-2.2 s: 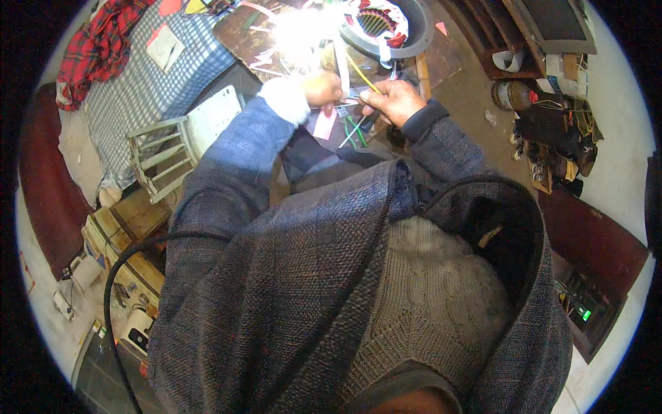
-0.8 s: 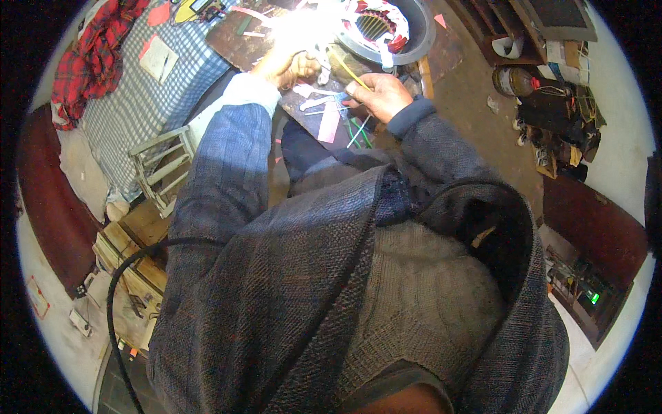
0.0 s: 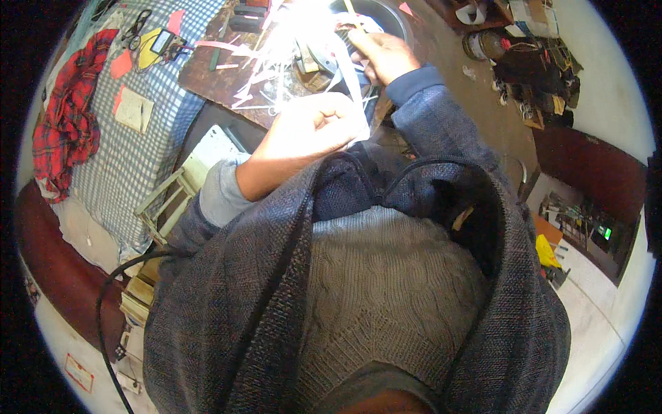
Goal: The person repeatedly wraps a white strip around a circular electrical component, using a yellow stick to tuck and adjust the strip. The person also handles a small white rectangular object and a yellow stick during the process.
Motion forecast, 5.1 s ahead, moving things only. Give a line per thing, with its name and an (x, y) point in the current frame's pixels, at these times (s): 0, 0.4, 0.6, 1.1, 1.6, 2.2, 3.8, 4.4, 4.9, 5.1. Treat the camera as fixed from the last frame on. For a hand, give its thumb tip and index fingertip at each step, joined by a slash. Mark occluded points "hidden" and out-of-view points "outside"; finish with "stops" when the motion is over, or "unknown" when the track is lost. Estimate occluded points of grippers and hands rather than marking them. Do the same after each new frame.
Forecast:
white binding strip: (350, 81) (346, 85) (336, 88) (372, 96) (355, 74) (357, 47) (133, 58) (274, 51) (312, 8) (315, 5)
thin yellow stick: (354, 16) (344, 32) (357, 24) (370, 38) (375, 59) (357, 15) (351, 5) (333, 4) stops
left hand: (354, 123)/(350, 131) (346, 143)/(335, 143) (303, 92)/(293, 68) (344, 38)/(348, 21) (330, 0)/outside (361, 81)/(369, 70) unknown
right hand: (353, 36)/(354, 56) (333, 48)/(349, 48) (343, 53)/(346, 58) (362, 55)/(367, 65) (368, 81)/(372, 76) (353, 35)/(355, 40) (351, 27)/(344, 39) (337, 21)/(337, 31) (331, 33)/(331, 27) (328, 26)/(331, 26)

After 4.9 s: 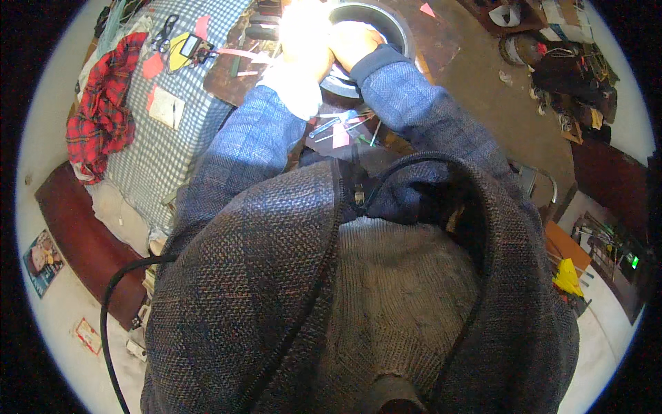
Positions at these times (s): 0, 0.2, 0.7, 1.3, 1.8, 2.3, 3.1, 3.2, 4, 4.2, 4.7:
white binding strip: (308, 21) (311, 17) (327, 13) (332, 17) (324, 21) (300, 42) (292, 49) (300, 54) (400, 143) (411, 149) (403, 135)
thin yellow stick: (339, 9) (340, 8) (344, 5) hidden hidden hidden (366, 15) (367, 15) (354, 59) (358, 59) (375, 65)
left hand: (332, 26)/(327, 12) (334, 27)/(328, 15) (332, 24)/(330, 7) (341, 21)/(346, 4) (319, 38)/(319, 25) (299, 52)/(287, 52) (267, 60)/(277, 42) (282, 69)/(291, 46) (433, 221)/(460, 199) (447, 227)/(474, 207) (466, 235)/(479, 222)
right hand: (335, 43)/(337, 36) (330, 36)/(336, 35) (345, 28)/(331, 21) (338, 33)/(332, 26) (322, 43)/(319, 41) (329, 40)/(323, 35) (343, 30)/(341, 30) (344, 31)/(342, 32) (342, 79)/(353, 78) (342, 82)/(355, 61) (372, 79)/(382, 67)

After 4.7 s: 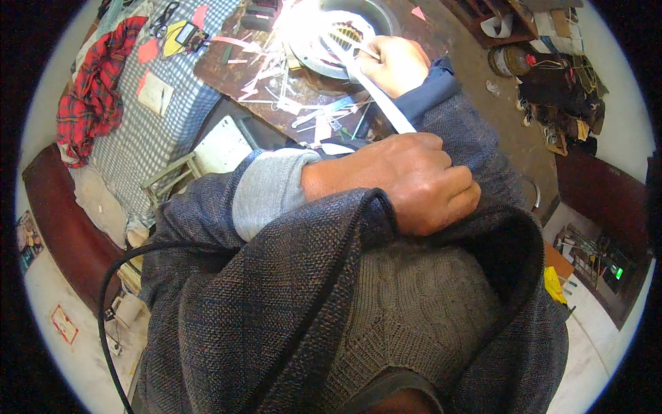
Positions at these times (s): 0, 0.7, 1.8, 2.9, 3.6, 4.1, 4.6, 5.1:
white binding strip: (383, 101) (368, 92) (334, 59) (325, 54) (293, 37) (326, 57) (364, 111) (354, 130)
thin yellow stick: (360, 47) (383, 58) (336, 40) hidden hidden (340, 40) (384, 112) (406, 160)
left hand: (449, 204)/(462, 188) (435, 179)/(450, 163) (338, 67)/(328, 63) (308, 20)/(321, 26) (287, 43)/(290, 62) (343, 120)/(355, 108) (331, 144)/(345, 115) (300, 53)/(316, 55)
right hand: (356, 58)/(367, 50) (376, 75)/(379, 72) (337, 49)/(343, 52) (315, 14)/(304, 3) (291, 14)/(299, 17) (338, 47)/(328, 60) (368, 134)/(364, 140) (392, 188)/(379, 181)

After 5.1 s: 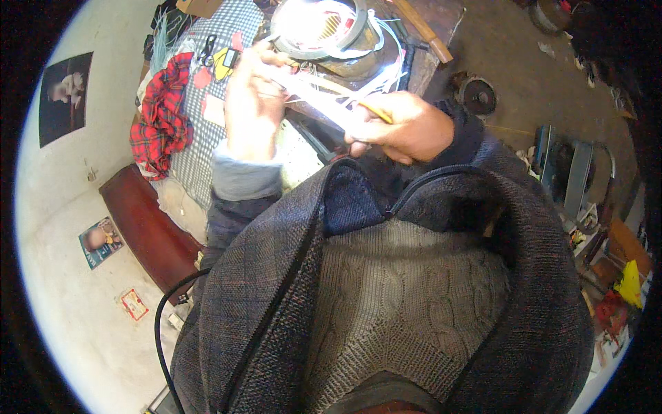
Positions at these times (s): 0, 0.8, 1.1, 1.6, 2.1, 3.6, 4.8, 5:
white binding strip: (308, 93) (213, 107) (221, 93) (237, 79) (240, 100) (308, 52) (303, 45) (304, 48)
thin yellow stick: (370, 108) (447, 83) (469, 78) (503, 86) (429, 36) (324, 32) (328, 40) (329, 44)
left hand: (250, 52)/(267, 48) (132, 119)/(132, 104) (150, 106)/(153, 97) (173, 87)/(177, 79) (185, 111)/(186, 103) (306, 53)/(321, 63) (293, 49)/(306, 52) (295, 48)/(308, 53)
right hand: (356, 139)/(350, 136) (438, 121)/(439, 125) (458, 107)/(461, 113) (489, 111)/(493, 117) (433, 67)/(433, 64) (313, 49)/(313, 35) (349, 39)/(350, 35) (348, 44)/(344, 38)

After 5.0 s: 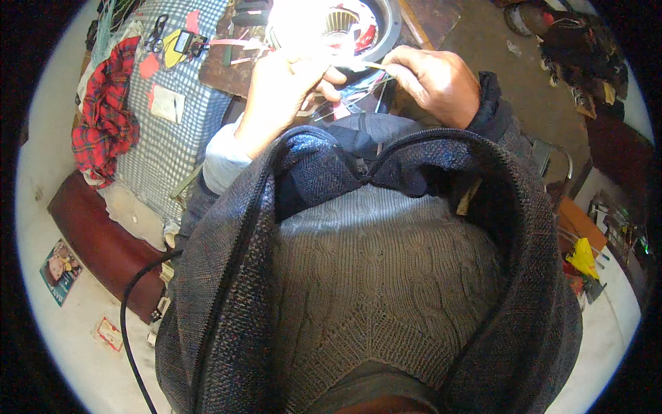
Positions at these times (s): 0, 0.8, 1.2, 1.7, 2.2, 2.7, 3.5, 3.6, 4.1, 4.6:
white binding strip: (331, 60) (322, 72) (330, 72) (333, 61) (330, 52) (326, 51) stops
left hand: (323, 60)/(332, 66) (322, 98)/(321, 96) (326, 83)/(327, 80) (337, 68)/(338, 68) (339, 59)/(344, 59) (339, 60)/(343, 59) (342, 58)/(344, 60) stops
right hand: (393, 72)/(387, 61) (304, 36)/(300, 31) (312, 39)/(310, 36) unknown

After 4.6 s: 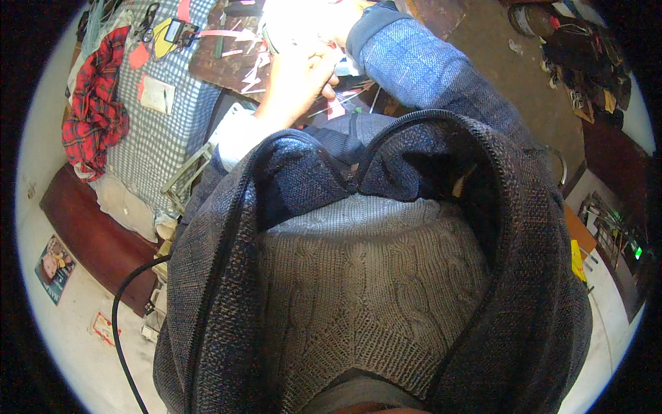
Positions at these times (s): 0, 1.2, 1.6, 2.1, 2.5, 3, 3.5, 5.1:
white binding strip: (321, 50) (320, 44) (321, 43) (317, 39) (289, 27) (319, 59) (269, 34) (344, 62)
thin yellow stick: hidden hidden hidden hidden hidden outside (290, 0) (311, 18)
left hand: (338, 57)/(338, 59) (336, 59)/(336, 53) (339, 58)/(337, 53) (339, 57)/(335, 50) (321, 61)/(308, 43) (268, 27)/(278, 9) (247, 50)/(247, 48) (373, 113)/(368, 111)

